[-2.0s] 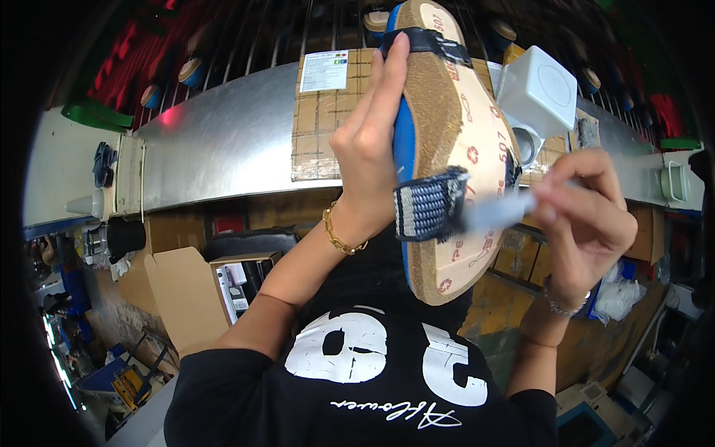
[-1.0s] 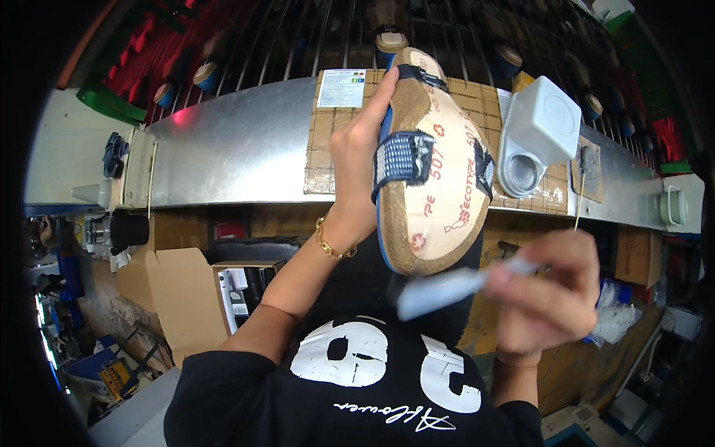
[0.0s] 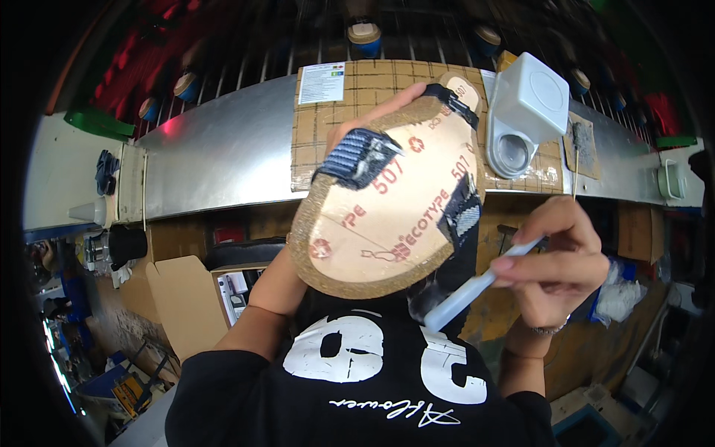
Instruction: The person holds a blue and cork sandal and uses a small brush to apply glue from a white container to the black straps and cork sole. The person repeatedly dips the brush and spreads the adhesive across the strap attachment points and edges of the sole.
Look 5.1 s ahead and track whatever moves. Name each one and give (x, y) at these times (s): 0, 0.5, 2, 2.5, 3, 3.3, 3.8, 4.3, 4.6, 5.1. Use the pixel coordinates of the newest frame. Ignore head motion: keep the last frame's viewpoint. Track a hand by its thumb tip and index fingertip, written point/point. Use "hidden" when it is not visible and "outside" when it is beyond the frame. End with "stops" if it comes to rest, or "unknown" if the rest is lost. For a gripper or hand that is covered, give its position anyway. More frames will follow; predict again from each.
small white glue brush: (475, 287) (546, 166) (552, 176) (553, 146) (516, 158) (529, 147) (509, 185) (488, 231) (491, 236) (491, 247)
blue and cork sandal: (397, 190) (377, 130) (488, 189) (483, 187) (464, 173) (468, 175) (462, 182) (438, 176) (440, 177) (439, 184)
left hand: (421, 140)/(417, 81) (268, 107)/(368, 78) (441, 161)/(482, 191) (417, 123)/(496, 149) (399, 99)/(485, 122) (408, 98)/(487, 129) (393, 76)/(490, 103) (354, 69)/(457, 77) (349, 72)/(461, 80) (347, 52)/(468, 83)
right hand: (490, 261)/(497, 243) (556, 176)/(558, 167) (561, 184)/(577, 164) (561, 161)/(566, 134) (534, 189)/(550, 168) (537, 176)/(555, 154) (533, 185)/(538, 164) (518, 234)/(520, 205) (518, 242)/(522, 212) (512, 254)/(519, 221)

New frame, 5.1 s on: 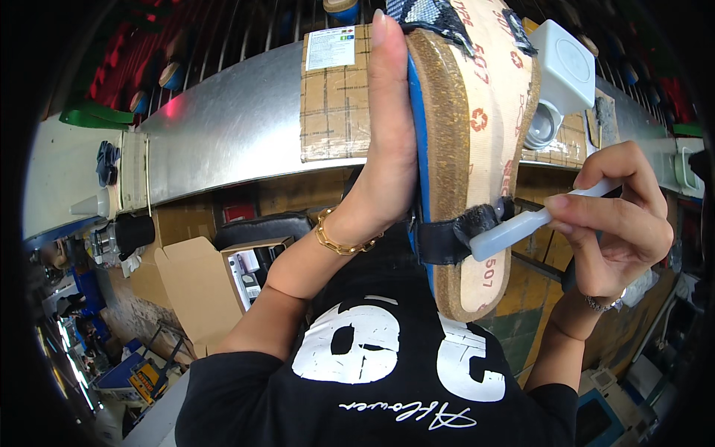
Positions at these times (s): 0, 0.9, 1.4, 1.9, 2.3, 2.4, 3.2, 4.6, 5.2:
small white glue brush: (525, 225) (520, 239) (506, 150) (498, 223) (502, 247) (490, 268) (495, 255) (542, 133) (520, 133)
blue and cork sandal: (469, 151) (465, 153) (432, 125) (409, 105) (412, 104) (418, 107) (459, 150) (234, 22) (221, 37)
left hand: outside/(496, 41) (355, 6)/(485, 35) (305, 28)/(450, 22) (285, 24)/outside (296, 13)/(416, 9) (320, 5)/(429, 13) (399, 10)/(479, 45) (208, 41)/(242, 35) outside
right hand: (547, 233)/(556, 197) (544, 245)/(551, 208) (541, 149)/(538, 124) (523, 230)/(523, 212) (520, 235)/(518, 213) (512, 249)/(513, 230) (515, 235)/(512, 214) (532, 148)/(534, 131) (529, 146)/(525, 128)

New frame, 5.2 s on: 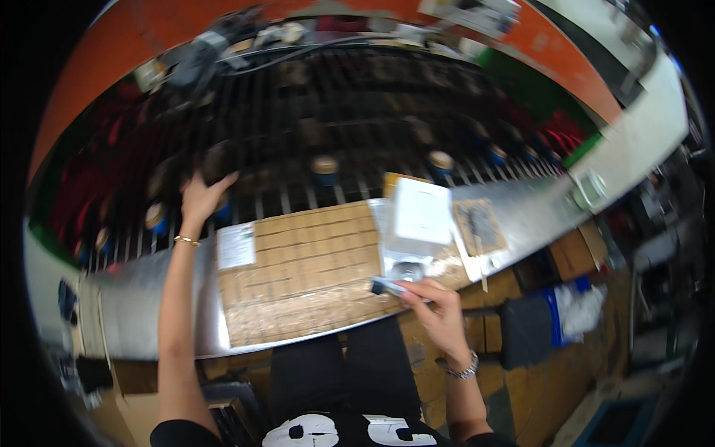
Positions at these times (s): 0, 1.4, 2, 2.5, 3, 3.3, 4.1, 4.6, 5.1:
small white glue brush: (394, 288) (426, 283) (409, 312) (428, 308) (428, 334) (421, 314) (413, 340) (394, 393) (382, 319)
blue and cork sandal: (220, 190) (309, 333) (370, 337) (374, 344) (377, 342) (368, 336) (351, 338) (338, 348) (321, 336)
left hand: (226, 180)/(200, 170) (336, 314)/(269, 268) (352, 318)/(336, 287) (345, 334)/(328, 283) (346, 335)/(332, 288) (346, 327)/(332, 283) (321, 312)/(304, 274) (327, 299)/(292, 267) (324, 291)/(268, 257)
right hand: (405, 296)/(399, 283) (437, 285)/(431, 283) (431, 314)/(431, 302) (445, 310)/(446, 298) (445, 332)/(440, 316) (436, 320)/(435, 301) (427, 340)/(425, 324) (405, 393)/(407, 383) (403, 328)/(400, 312)

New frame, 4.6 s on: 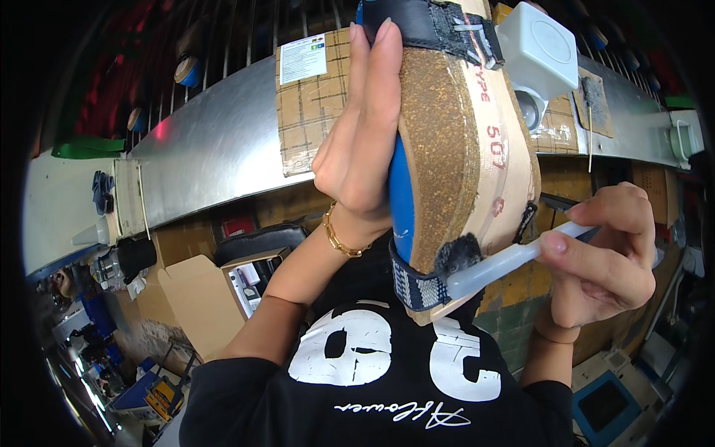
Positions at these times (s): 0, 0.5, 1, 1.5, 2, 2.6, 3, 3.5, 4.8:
small white glue brush: (514, 257) (518, 132) (514, 186) (495, 215) (454, 243) (477, 266) (495, 261) (562, 129) (566, 113)
blue and cork sandal: (460, 151) (432, 128) (428, 120) (421, 120) (415, 123) (403, 160) (393, 166) (377, 109) (497, 163)
left hand: (434, 91)/(391, 20) (427, 86)/(350, 13) (406, 74)/(348, 6) (398, 76)/(330, 8) (392, 93)/(367, 23) (417, 117)/(403, 53) (392, 96)/(401, 51) (251, 105)/(336, 60) (429, 119)/(496, 137)
right hand: (525, 260)/(542, 243) (544, 155)/(550, 126) (523, 198)/(542, 168) (504, 236)/(521, 210) (485, 265)/(471, 261) (497, 257)/(499, 247) (506, 248)/(517, 231) (574, 138)/(575, 129) (580, 135)/(602, 113)

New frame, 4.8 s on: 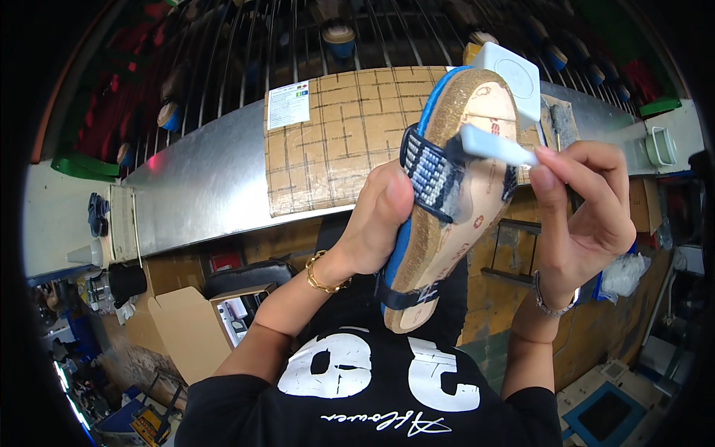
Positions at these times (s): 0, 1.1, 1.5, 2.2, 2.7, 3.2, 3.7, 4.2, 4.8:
small white glue brush: (508, 152) (472, 179) (493, 160) (463, 226) (457, 248) (456, 210) (433, 226) (425, 283) (431, 271)
blue and cork sandal: (450, 201) (418, 195) (418, 202) (396, 218) (380, 209) (378, 208) (330, 179) (350, 179) (386, 207)
left hand: (385, 173)/(455, 177) (331, 120)/(443, 121) (344, 128)/(455, 138) (283, 107)/(433, 93) (277, 103)/(418, 90) (262, 105)/(398, 85) (229, 110)/(337, 69) (269, 84)/(367, 71) (346, 87)/(423, 97)
right hand: (524, 169)/(539, 147) (493, 197)/(504, 171) (518, 190)/(526, 166) (493, 222)/(489, 200) (484, 258)/(480, 221) (474, 203)/(468, 181) (457, 243)/(448, 222) (456, 269)/(439, 259) (453, 277)/(442, 260)

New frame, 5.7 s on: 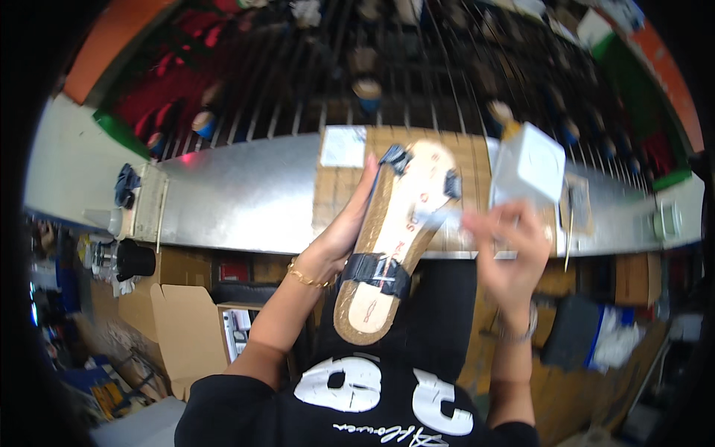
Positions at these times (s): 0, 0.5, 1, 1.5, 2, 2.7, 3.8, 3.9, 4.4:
small white glue brush: (449, 219) (494, 225) (504, 238) (526, 230) (522, 236) (532, 235) (550, 223) (531, 255) (529, 233)
blue and cork sandal: (393, 237) (265, 94) (271, 106) stops
blue and cork sandal: (366, 91) (366, 91) (346, 80) (356, 118) (381, 182) (472, 268) (476, 267) (471, 254) (471, 252)
left hand: (362, 154)/(414, 171) (251, 92)/(284, 91) (373, 88)/(346, 58) (291, 97)/(369, 109) (377, 200)/(366, 132) (437, 250)/(449, 229) (449, 247)/(461, 218) (454, 242)/(466, 211) (438, 234)/(443, 192)
right hand: (484, 219)/(487, 206) (501, 235)/(503, 224) (504, 248)/(500, 232) (540, 245)/(543, 234) (534, 244)/(528, 244) (547, 249)/(557, 232) (554, 260)/(561, 241) (545, 267)/(553, 247) (553, 255)/(562, 237)

